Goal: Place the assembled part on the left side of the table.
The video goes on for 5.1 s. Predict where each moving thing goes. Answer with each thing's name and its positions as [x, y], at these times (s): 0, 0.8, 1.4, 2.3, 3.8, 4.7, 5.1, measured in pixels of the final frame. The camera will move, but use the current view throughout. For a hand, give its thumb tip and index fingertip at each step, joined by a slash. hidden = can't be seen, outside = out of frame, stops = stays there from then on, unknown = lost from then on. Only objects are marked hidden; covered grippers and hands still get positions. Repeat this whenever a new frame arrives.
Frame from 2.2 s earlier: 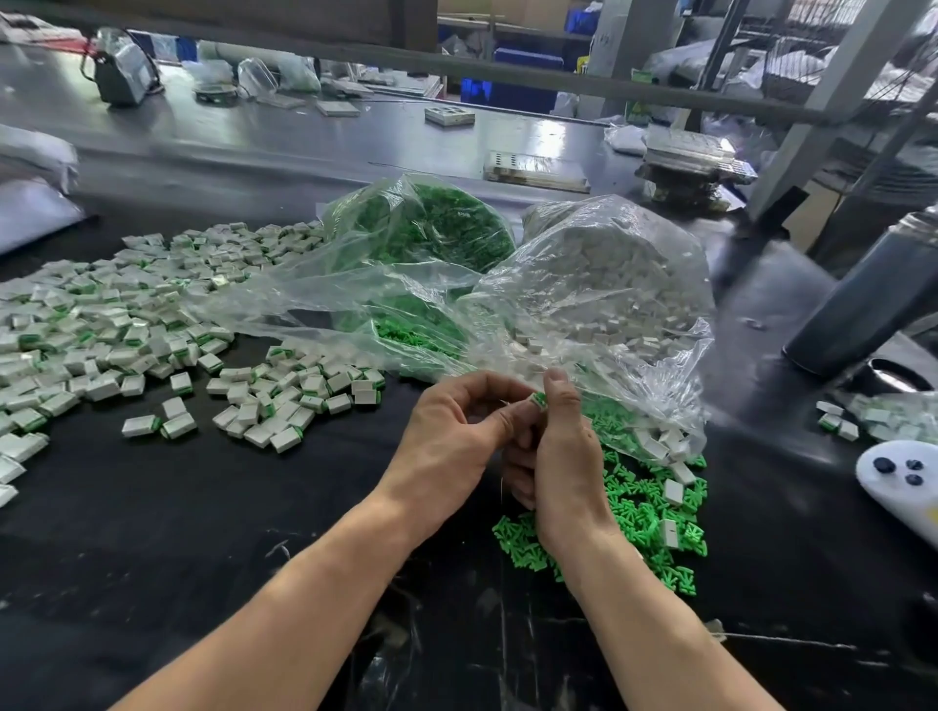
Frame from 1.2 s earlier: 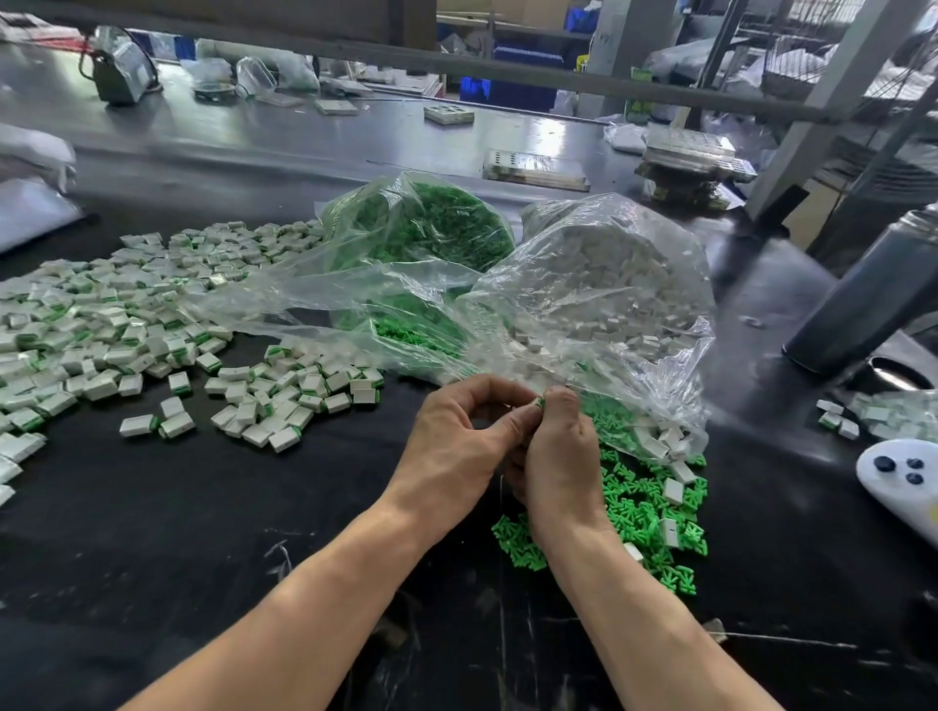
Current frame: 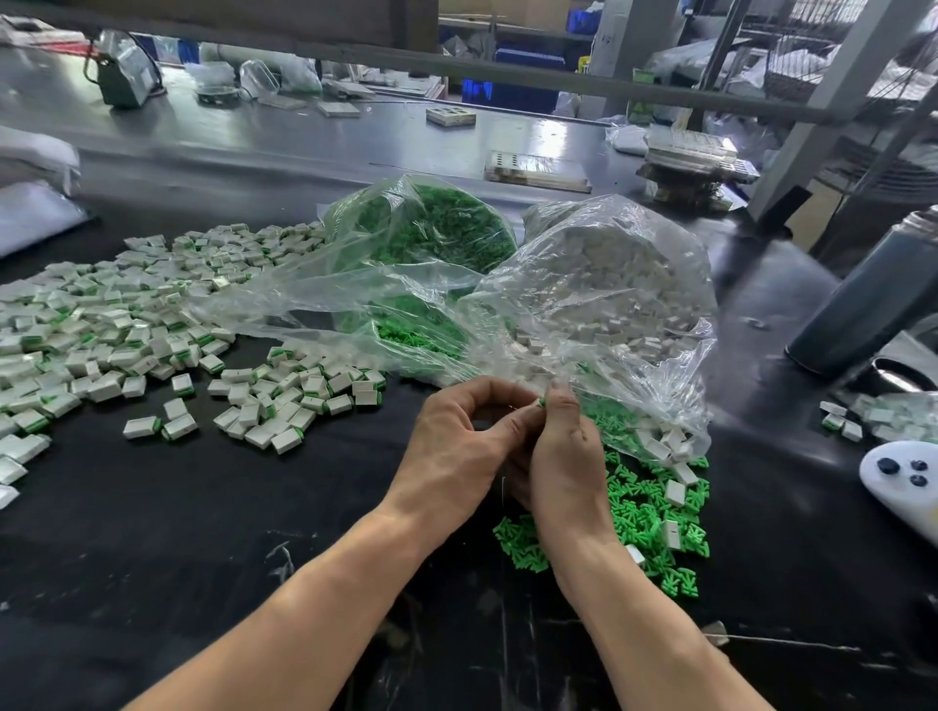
white connector with green insert: [539, 403] hidden hidden [340, 386] stops
small white plastic housing: hidden hidden hidden hidden [517, 431] [503, 404] [504, 408]
left hand: [542, 408]/[539, 410] [505, 427]/[502, 427] [353, 368]/[354, 369] [557, 462]/[560, 440] [514, 429]/[514, 416] [505, 406]/[505, 401] [503, 411]/[504, 407]
right hand: [556, 379]/[495, 409] [606, 376]/[587, 397] [595, 370]/[590, 427] [583, 431]/[568, 432] [551, 416]/[554, 425] [532, 389]/[530, 387] [519, 399]/[515, 400]

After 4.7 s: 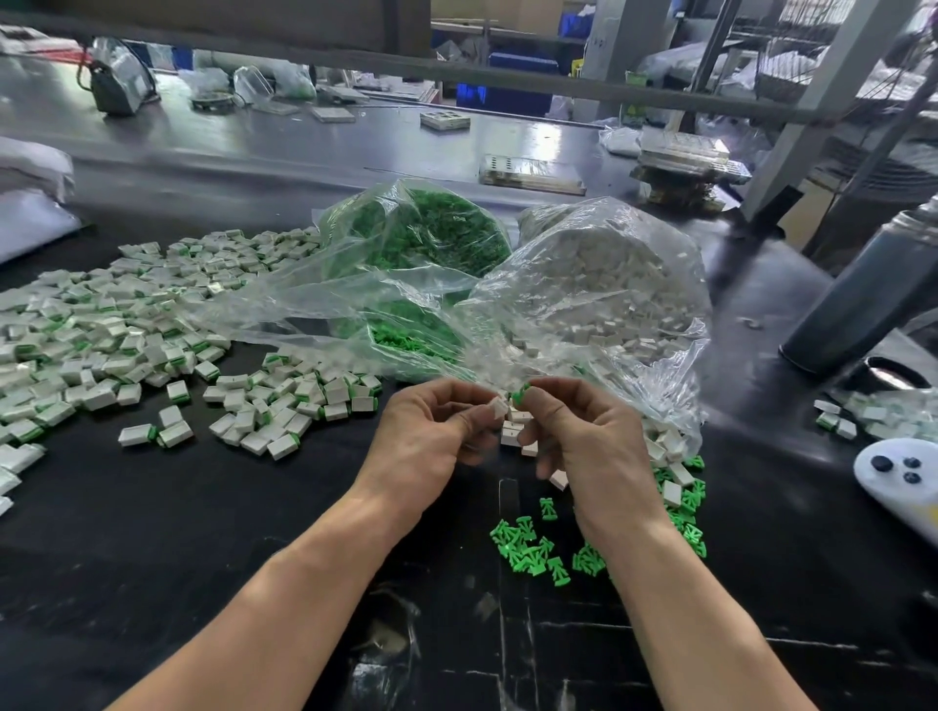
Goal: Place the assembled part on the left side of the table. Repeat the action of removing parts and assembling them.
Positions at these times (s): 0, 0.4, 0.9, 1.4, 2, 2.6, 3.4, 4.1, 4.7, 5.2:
small white plastic housing: [498, 408] [500, 411] [502, 411] [491, 412] [492, 413] [489, 412] [492, 415] [491, 412] [515, 404] [525, 408]
small green plastic clip: [519, 396] [508, 402] [511, 401] [505, 408] [504, 410] [503, 408] [504, 413] [501, 410] [521, 402] [531, 405]
left hand: [501, 409]/[501, 404] [499, 415]/[500, 410] [501, 414]/[500, 414] [494, 413]/[496, 407] [494, 414]/[495, 416] [494, 418]/[495, 418] [494, 419]/[495, 420] [502, 417]/[496, 413] [519, 409]/[518, 410] [529, 416]/[527, 414]
right hand: [527, 392]/[525, 390] [515, 402]/[511, 403] [516, 401]/[515, 401] [497, 416]/[502, 421] [505, 417]/[505, 421] [500, 417]/[499, 420] [503, 422]/[502, 420] [509, 414]/[502, 413] [533, 373]/[491, 438] [539, 375]/[508, 437]

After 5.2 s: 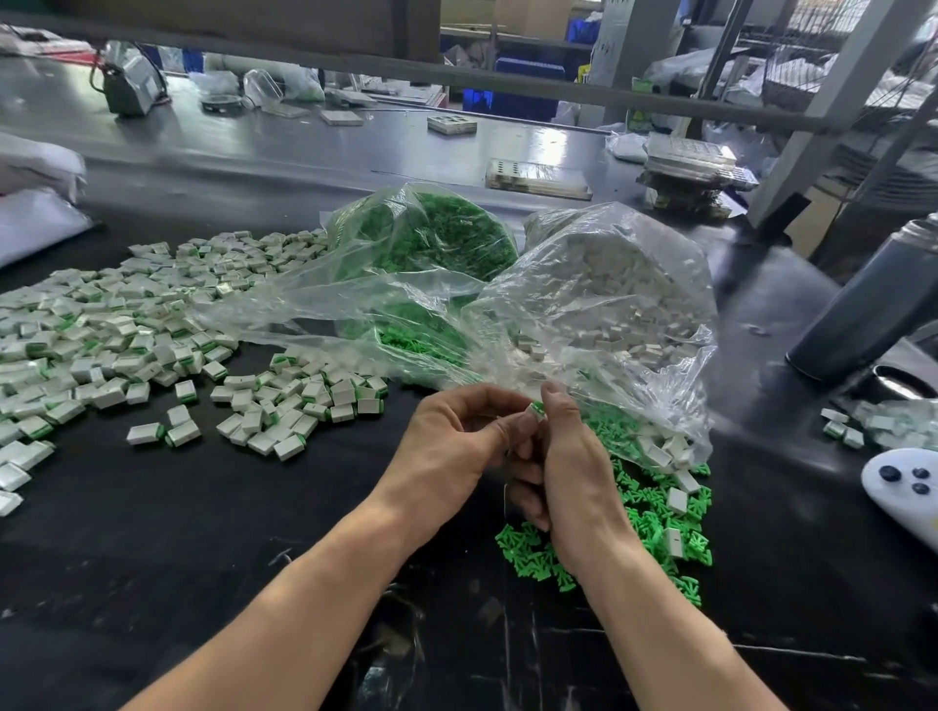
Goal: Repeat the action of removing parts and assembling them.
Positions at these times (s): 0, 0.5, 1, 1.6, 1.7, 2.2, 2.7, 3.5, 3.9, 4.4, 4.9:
right hand: [545, 380]/[514, 441] [559, 375]/[503, 431] [559, 382]/[500, 439] [557, 400]/[495, 431] [557, 400]/[497, 433] [553, 401]/[499, 439] [550, 403]/[501, 452] [554, 402]/[508, 452] [553, 405]/[515, 459] [549, 408]/[505, 453] [551, 395]/[490, 434]

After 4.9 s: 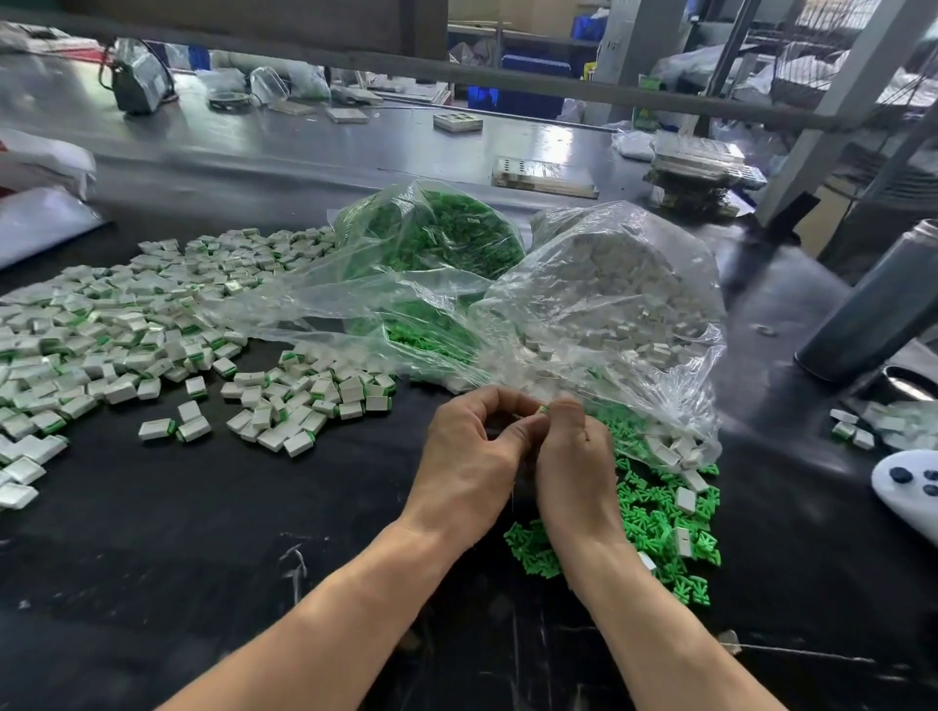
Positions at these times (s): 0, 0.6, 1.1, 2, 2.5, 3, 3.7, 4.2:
small white plastic housing: [542, 410] [531, 406] [521, 401] [558, 411] [556, 410] [553, 411] [515, 400] [508, 411]
small green plastic clip: hidden hidden [530, 400] [564, 410] [560, 407] [557, 410] [520, 399] [514, 411]
left hand: [548, 415]/[545, 420] [528, 409]/[536, 398] [515, 402]/[522, 391] [558, 418]/[560, 414] [562, 414]/[558, 416] [556, 415]/[553, 418] [520, 404]/[515, 403] [504, 416]/[499, 417]
right hand: [560, 394]/[498, 432] [542, 393]/[516, 414] [541, 390]/[510, 420] [572, 391]/[503, 398] [569, 401]/[513, 431] [563, 402]/[505, 431] [527, 405]/[520, 403] [523, 406]/[519, 408]

